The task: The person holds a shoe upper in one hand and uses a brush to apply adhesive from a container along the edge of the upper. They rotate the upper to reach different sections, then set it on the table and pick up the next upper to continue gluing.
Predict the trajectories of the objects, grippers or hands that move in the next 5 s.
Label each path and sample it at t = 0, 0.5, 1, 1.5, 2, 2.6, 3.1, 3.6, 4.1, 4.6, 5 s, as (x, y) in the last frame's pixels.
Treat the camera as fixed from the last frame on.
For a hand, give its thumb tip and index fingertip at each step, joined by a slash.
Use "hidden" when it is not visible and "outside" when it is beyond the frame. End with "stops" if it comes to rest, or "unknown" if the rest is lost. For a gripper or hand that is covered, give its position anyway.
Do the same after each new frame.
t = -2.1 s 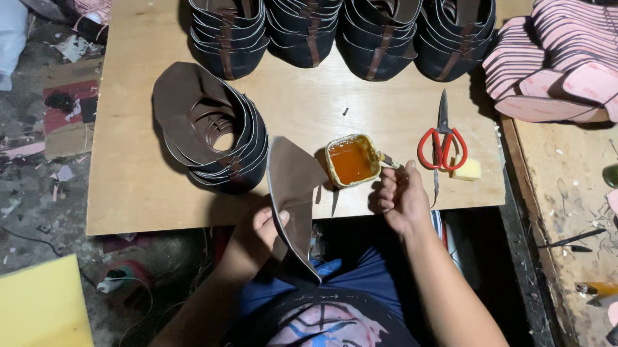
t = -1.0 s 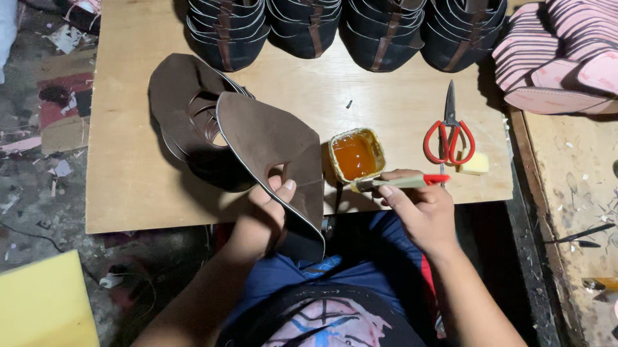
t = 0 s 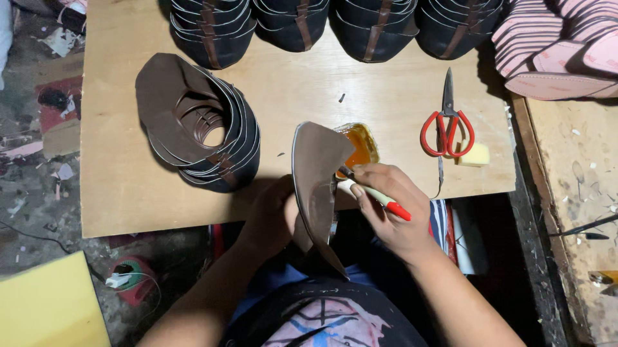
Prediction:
glue brush with red-tipped handle: (376, 194) (356, 219) (364, 203) (356, 206) (363, 208) (372, 153) (390, 170) (373, 173) (375, 183) (399, 194) (372, 204)
black shoe upper with brown lining: (316, 195) (297, 229) (311, 223) (294, 225) (311, 225) (324, 188) (265, 206) (317, 207) (322, 210) (348, 214) (295, 201)
left hand: (306, 206)/(308, 186) (309, 200)/(312, 183) (296, 189)/(304, 177) (307, 192)/(309, 174) (307, 184)/(299, 160) (285, 175)/(276, 148) (302, 198)/(298, 167) (313, 170)/(317, 155) (310, 167)/(313, 148) (304, 172)/(305, 160) (306, 183)/(308, 168)
right hand: (353, 192)/(358, 180) (342, 222)/(342, 205) (345, 197)/(350, 183) (343, 209)/(346, 198) (344, 212)/(344, 203) (361, 162)/(364, 149) (376, 174)/(376, 169) (359, 181)/(358, 171) (359, 192)/(356, 179) (359, 207)/(359, 191) (355, 204)/(355, 193)

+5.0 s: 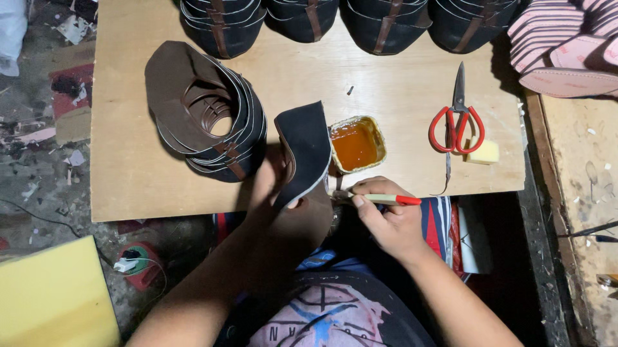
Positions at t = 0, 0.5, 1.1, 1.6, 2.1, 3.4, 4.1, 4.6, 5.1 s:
glue brush with red-tipped handle: (377, 199) (376, 195) (372, 146) (398, 169) (381, 186) (382, 195) (385, 206) (403, 174) (389, 156)
black shoe upper with brown lining: (299, 193) (300, 208) (298, 218) (292, 218) (305, 216) (289, 200) (264, 199) (245, 248) (283, 226)
left hand: (311, 175)/(313, 160) (303, 170)/(300, 147) (318, 219)/(315, 179) (300, 216)/(299, 190) (316, 206)/(316, 180) (310, 205)/(315, 172) (305, 196)/(315, 182) (290, 194)/(289, 170) (292, 187)/(292, 153)
right hand: (360, 197)/(360, 186) (356, 197)/(354, 187) (361, 151)/(368, 138) (387, 172)/(387, 163) (365, 189)/(364, 176) (367, 199)/(366, 188) (368, 207)/(366, 198) (383, 177)/(382, 167) (376, 162)/(381, 148)

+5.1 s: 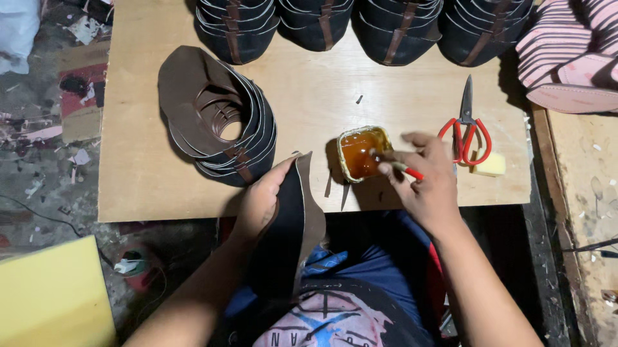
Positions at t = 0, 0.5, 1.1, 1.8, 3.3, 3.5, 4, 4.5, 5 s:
glue brush with red-tipped handle: (397, 165) (422, 178) (416, 176) (416, 181) (394, 158) (383, 151) (418, 169) (412, 182) (406, 186)
black shoe upper with brown lining: (290, 231) (304, 237) (303, 244) (302, 252) (300, 257) (293, 253) (310, 237) stops
left hand: (299, 193)/(301, 160) (329, 186)/(335, 170) (336, 188)/(355, 170) (325, 238)/(341, 210) (330, 240)/(336, 207) (313, 247)/(318, 217) (327, 219)/(339, 200) (331, 219)/(336, 216) (328, 222)/(333, 196)
right hand: (384, 171)/(389, 157) (408, 185)/(407, 173) (396, 180)/(397, 172) (400, 186)/(399, 176) (382, 164)/(387, 154) (373, 160)/(380, 149) (404, 174)/(404, 164) (394, 184)/(394, 178) (395, 190)/(394, 180)

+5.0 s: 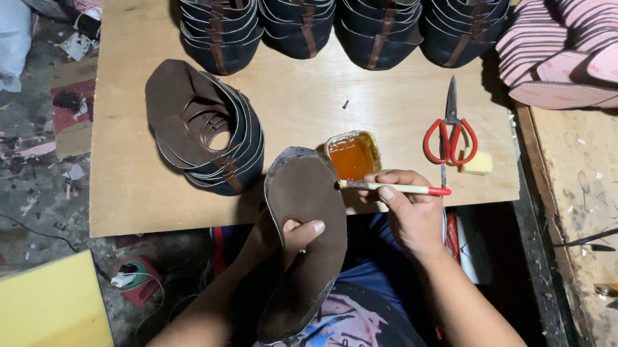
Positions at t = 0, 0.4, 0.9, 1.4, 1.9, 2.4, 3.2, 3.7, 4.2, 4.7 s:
glue brush with red-tipped handle: (394, 188) (392, 192) (388, 212) (386, 210) (392, 180) (392, 175) (388, 211) (392, 179) (384, 199) (382, 222)
black shoe upper with brown lining: (299, 245) (300, 243) (294, 248) (291, 247) (293, 248) (284, 219) (296, 189) (302, 198) (295, 183) (285, 175)
left hand: (317, 227)/(322, 201) (320, 228)/(324, 210) (318, 230)/(321, 216) (314, 231)/(319, 222) (316, 234)/(317, 233) (301, 201)/(291, 219) (316, 164)/(310, 179) (323, 184)/(319, 195) (309, 160)/(307, 169) (303, 154)/(303, 168)
right hand: (384, 193)/(382, 183) (377, 194)/(377, 186) (370, 215)/(373, 212) (366, 210)/(368, 205) (376, 187)/(377, 179) (380, 179)/(384, 169) (370, 210)/(372, 203) (374, 180)/(375, 170) (370, 202)/(371, 193) (358, 218)/(362, 211)

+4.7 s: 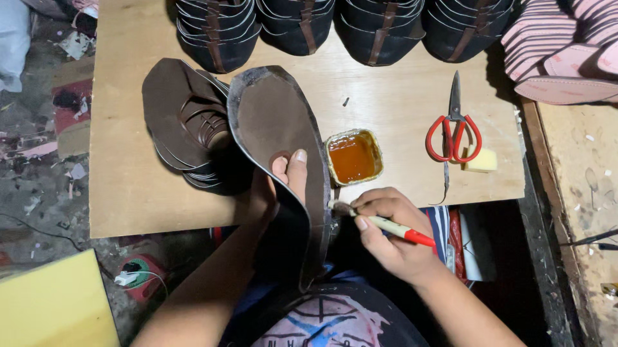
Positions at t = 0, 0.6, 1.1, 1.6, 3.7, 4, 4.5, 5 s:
glue brush with red-tipped handle: (382, 224) (421, 152) (398, 157) stops
black shoe upper with brown lining: (285, 175) (303, 205) (280, 180) (273, 182) hidden hidden hidden hidden
black shoe upper with brown lining: (189, 112) (189, 112) (189, 112) (189, 112) (189, 112) (189, 112) (197, 112) (258, 172)
left hand: (302, 154)/(302, 168) (315, 188)/(308, 202) (289, 167)/(301, 169) (283, 159)/(293, 158) (267, 206)/(261, 197) (259, 210)/(249, 199) (239, 186)/(223, 160) (247, 178)/(258, 168)
right hand: (358, 219)/(363, 212) (413, 147)/(409, 147) (393, 185)/(391, 177) (340, 258)/(333, 233) unknown

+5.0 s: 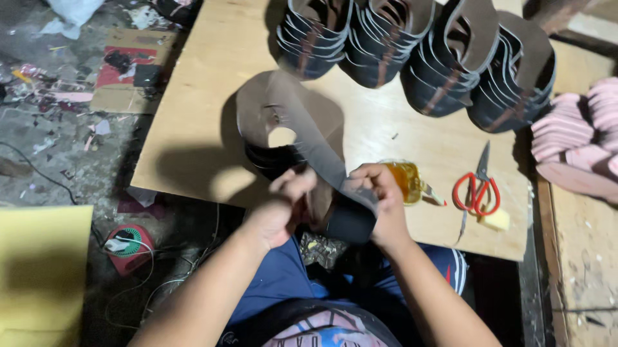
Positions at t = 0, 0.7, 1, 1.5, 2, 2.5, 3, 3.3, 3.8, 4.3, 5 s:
glue brush with red-tipped handle: (432, 194) (426, 190) (447, 190) (431, 179) (432, 205) (428, 217) (423, 220) (422, 226) (420, 223) (412, 236) (431, 184)
black shoe upper with brown lining: (323, 169) (379, 270) (352, 230) (348, 196) (350, 189) (353, 201) (359, 208) (363, 221) (351, 228) (348, 231) (332, 220)
left hand: (305, 172)/(313, 167) (327, 210)/(344, 194) (328, 194)/(336, 185) (336, 191)/(341, 182) (354, 191)/(362, 178) (346, 205)/(354, 189) (351, 212)/(357, 192) (359, 195)/(361, 194) (358, 192)/(358, 176) (360, 190)/(359, 173) (349, 192)/(346, 178)
right hand: (366, 190)/(355, 173) (437, 177)/(419, 187) (447, 182)/(437, 182) (414, 186)/(420, 177) (414, 208)/(418, 197) (405, 214)/(410, 206) (400, 219)/(403, 211) (398, 224)/(400, 217) (400, 226)/(403, 214) (389, 233)/(393, 226) (414, 188)/(421, 180)

